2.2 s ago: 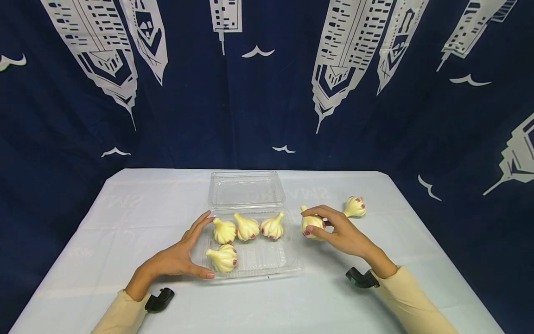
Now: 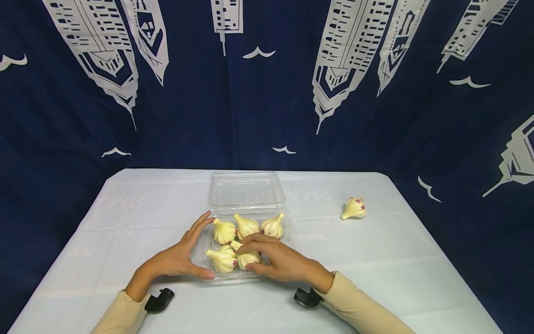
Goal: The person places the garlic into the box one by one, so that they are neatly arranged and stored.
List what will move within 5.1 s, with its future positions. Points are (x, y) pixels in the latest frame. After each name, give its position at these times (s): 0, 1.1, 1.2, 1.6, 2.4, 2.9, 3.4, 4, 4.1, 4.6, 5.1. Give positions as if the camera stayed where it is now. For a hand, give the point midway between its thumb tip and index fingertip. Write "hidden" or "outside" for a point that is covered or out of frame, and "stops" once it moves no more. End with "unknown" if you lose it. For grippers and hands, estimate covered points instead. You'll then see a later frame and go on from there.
garlic bulb: (354, 209) (354, 209) (354, 209) (354, 209) (354, 209) (354, 210) (351, 210) (332, 214) (329, 214) (315, 217) (297, 227)
right hand: (246, 262) (264, 244) (272, 237) (312, 211) (346, 209) (354, 211) (349, 209) (328, 214) (325, 214) (313, 216) (300, 224)

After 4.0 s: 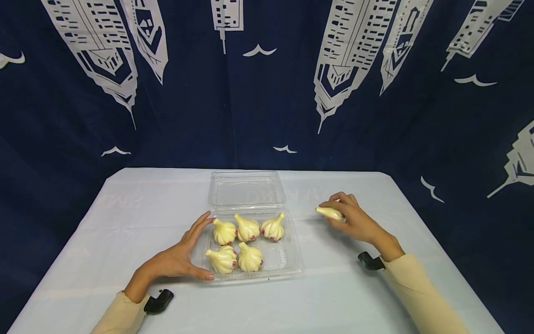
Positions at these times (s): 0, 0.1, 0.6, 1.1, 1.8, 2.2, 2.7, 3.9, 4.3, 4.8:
garlic bulb: (334, 215) (330, 215) (316, 218) (298, 228) (280, 245) (278, 249) stops
right hand: (329, 214) (326, 215) (314, 217) (301, 225) (285, 241) (281, 246) (280, 248) (292, 192) (290, 186) (285, 193)

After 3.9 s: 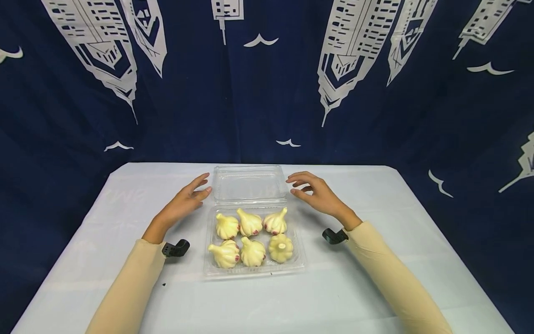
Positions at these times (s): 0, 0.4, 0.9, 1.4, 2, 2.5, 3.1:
clear plastic box's hinged lid: (249, 184) (249, 183) (249, 183) (248, 174) (251, 171) (254, 212) (252, 236)
left hand: (216, 180) (218, 180) (222, 187) (216, 174) (207, 175) (202, 219) (214, 263)
right hand: (295, 187) (293, 181) (288, 187) (292, 176) (305, 173) (318, 214) (309, 253)

